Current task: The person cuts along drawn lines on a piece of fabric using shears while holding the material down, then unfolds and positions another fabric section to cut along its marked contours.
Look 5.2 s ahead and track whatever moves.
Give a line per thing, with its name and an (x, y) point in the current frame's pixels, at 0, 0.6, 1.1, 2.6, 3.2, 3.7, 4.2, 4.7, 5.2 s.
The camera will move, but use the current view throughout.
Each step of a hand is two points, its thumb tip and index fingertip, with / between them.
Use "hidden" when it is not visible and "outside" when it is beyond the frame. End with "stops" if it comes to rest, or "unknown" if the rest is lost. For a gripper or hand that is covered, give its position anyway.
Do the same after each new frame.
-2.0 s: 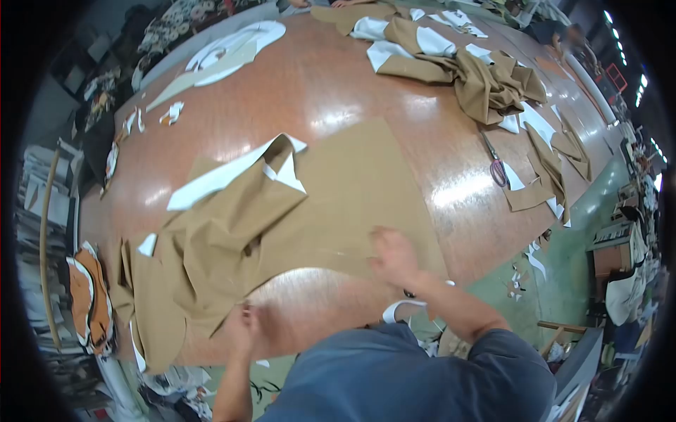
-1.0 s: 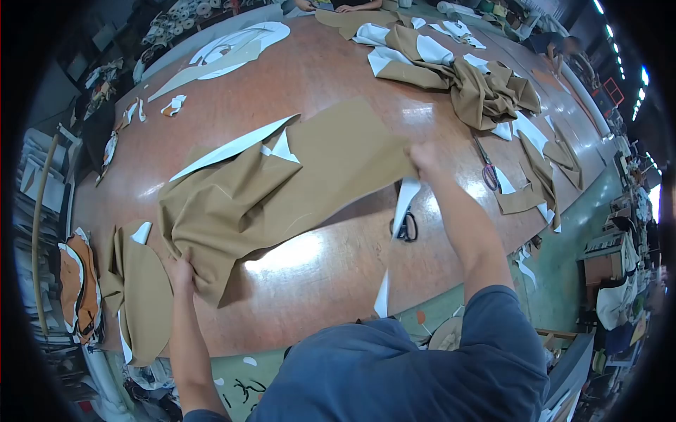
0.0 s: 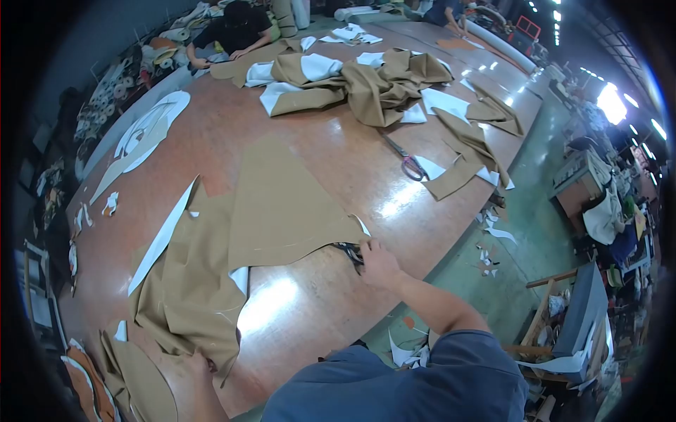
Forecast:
large tan fabric with chalk lines: (232, 248) (235, 240) (259, 237) (204, 282) (214, 270) (212, 276) (210, 278) (180, 275) (200, 279)
black tailor shears: (349, 250) (435, 220) (398, 206) stops
left hand: (199, 347)/(196, 345) (194, 345)/(190, 344) (235, 358)/(231, 353) (164, 396)/(156, 399) (184, 353)/(169, 351) (141, 345)/(143, 350) (197, 372)/(193, 370) (122, 344)/(130, 332) (136, 325)/(130, 315)
right hand: (362, 267)/(364, 245) (437, 250)/(442, 247) (325, 233)/(332, 209) (329, 164)/(321, 156) (290, 224)/(284, 207) (299, 223)/(305, 206) (294, 305)/(280, 285) (241, 201)/(249, 184) (234, 255)/(237, 254)

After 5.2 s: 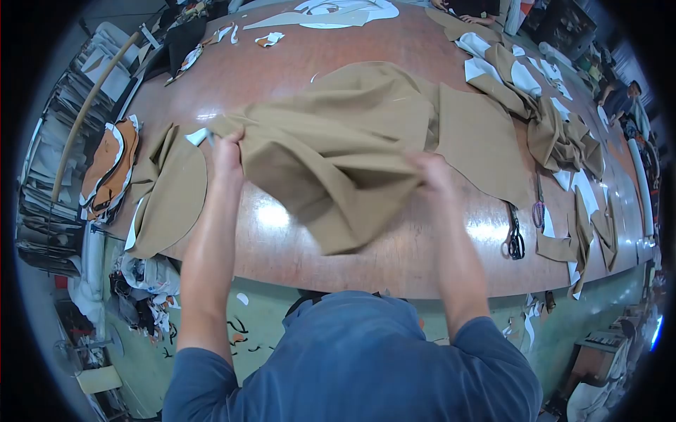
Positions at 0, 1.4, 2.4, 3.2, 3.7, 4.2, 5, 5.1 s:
large tan fabric with chalk lines: (359, 142) (389, 171) (344, 160) (322, 169) (338, 189) (329, 194) (389, 154) (395, 155)
left hand: (251, 129)/(248, 119) (351, 135)/(337, 114) (295, 218)/(290, 192) (293, 261)/(278, 235) (314, 267)/(295, 230) (338, 275)/(346, 239) (433, 159)/(429, 132) (439, 153)/(432, 128)
right hand: (406, 151)/(404, 152) (465, 235)/(475, 224) (427, 191)/(432, 181) (426, 206)/(430, 180) (407, 205)/(408, 182) (433, 244)/(444, 227) (439, 281)/(450, 269) (439, 250)/(448, 237)

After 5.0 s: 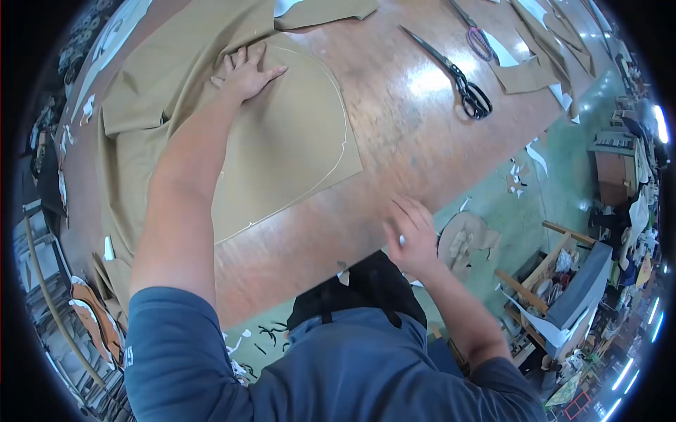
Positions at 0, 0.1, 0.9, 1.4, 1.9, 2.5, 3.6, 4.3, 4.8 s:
large tan fabric with chalk lines: (232, 111) (238, 106) (222, 114) (217, 114) (199, 145) (203, 141) (212, 136) hidden hidden
black tailor shears: (456, 77) (456, 77) (452, 69) (456, 120) (369, 273) (329, 281) (332, 259) (339, 250) (342, 249)
left hand: (286, 70)/(261, 44) (286, 58)/(260, 37) (284, 159)/(264, 125) (284, 157)/(264, 123) (288, 179)/(266, 144) (295, 190)/(293, 157) (297, 188)/(294, 155) unknown
right hand: (388, 224)/(392, 203) (362, 186)/(362, 161) (472, 106)/(472, 86) (447, 146)/(459, 140) (359, 293)/(359, 287) (316, 303)/(313, 296) (311, 275)/(318, 268) (320, 265)/(327, 262) (322, 267)/(328, 262)

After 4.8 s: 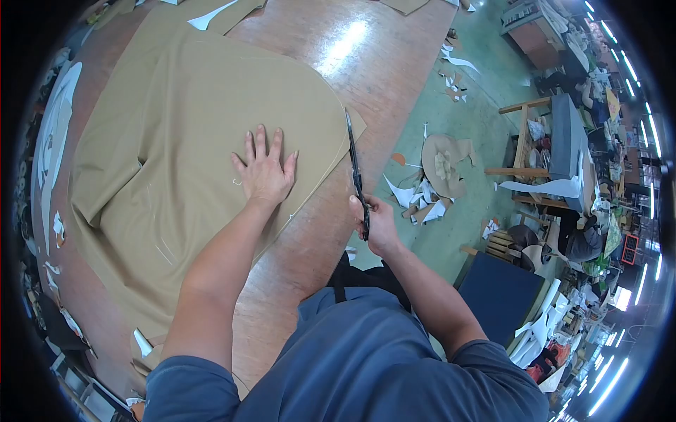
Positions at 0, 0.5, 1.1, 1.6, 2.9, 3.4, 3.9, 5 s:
black tailor shears: (357, 177) (362, 178) (359, 171) (359, 166) (364, 161) (367, 163) (368, 163) (370, 144)
right hand: (351, 197)/(351, 201) (356, 199)/(358, 200) (353, 192)/(355, 194) (353, 186)/(356, 188) (359, 182)/(365, 185) (362, 183)/(367, 186) (363, 182)/(369, 185) (369, 166)/(376, 167)

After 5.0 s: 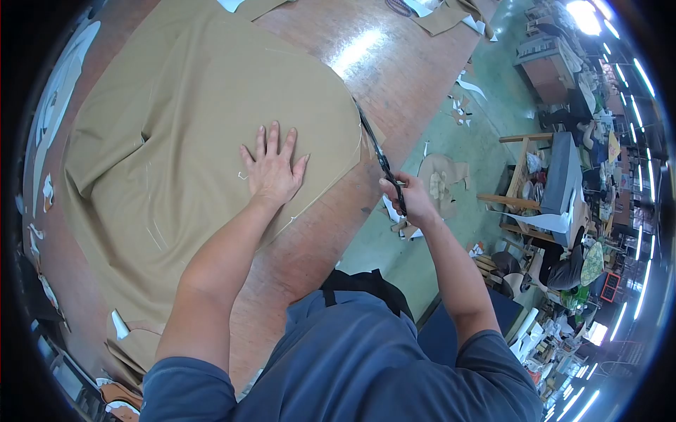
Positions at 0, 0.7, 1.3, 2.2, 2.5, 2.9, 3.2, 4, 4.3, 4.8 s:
large tan fabric with chalk lines: (198, 140) (196, 140) (196, 141) (198, 141) (199, 140) (198, 141) (200, 136) (214, 127) stops
black tailor shears: (382, 159) (385, 159) (389, 158) (380, 141) (380, 141) (383, 141) (384, 139) (379, 124) (380, 126) (384, 127)
right hand: (379, 181)/(383, 182) (383, 182)/(387, 179) (390, 181)/(391, 179) (381, 163)/(383, 164) (380, 163)/(383, 164) (383, 161)/(387, 163) (386, 160)/(388, 162) (387, 144)/(385, 144) (384, 147)/(384, 146) (390, 148)/(391, 148)

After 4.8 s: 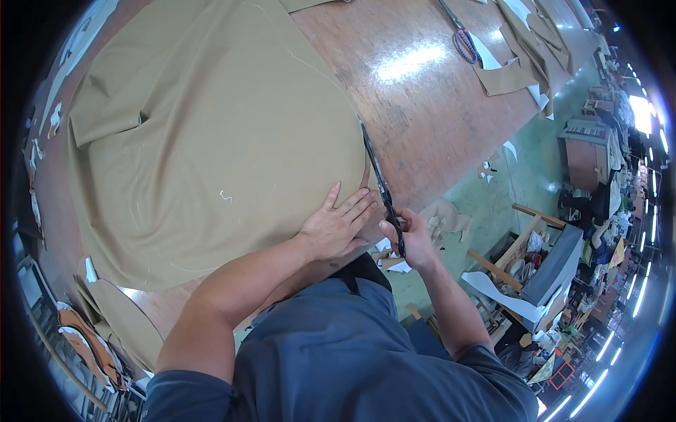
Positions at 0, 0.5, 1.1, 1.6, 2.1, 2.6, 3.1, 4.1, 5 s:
black tailor shears: (384, 194) (388, 193) (383, 179) (388, 184) (386, 182) (384, 180) (389, 182) (390, 179) (387, 168)
right hand: (379, 224)/(383, 217) (385, 221)/(388, 214) (380, 209)/(382, 202) (389, 216)/(390, 208) (388, 213)/(389, 205) (382, 211)/(385, 205) (389, 214)/(392, 207) (391, 211)/(394, 205) (388, 200)/(393, 191)

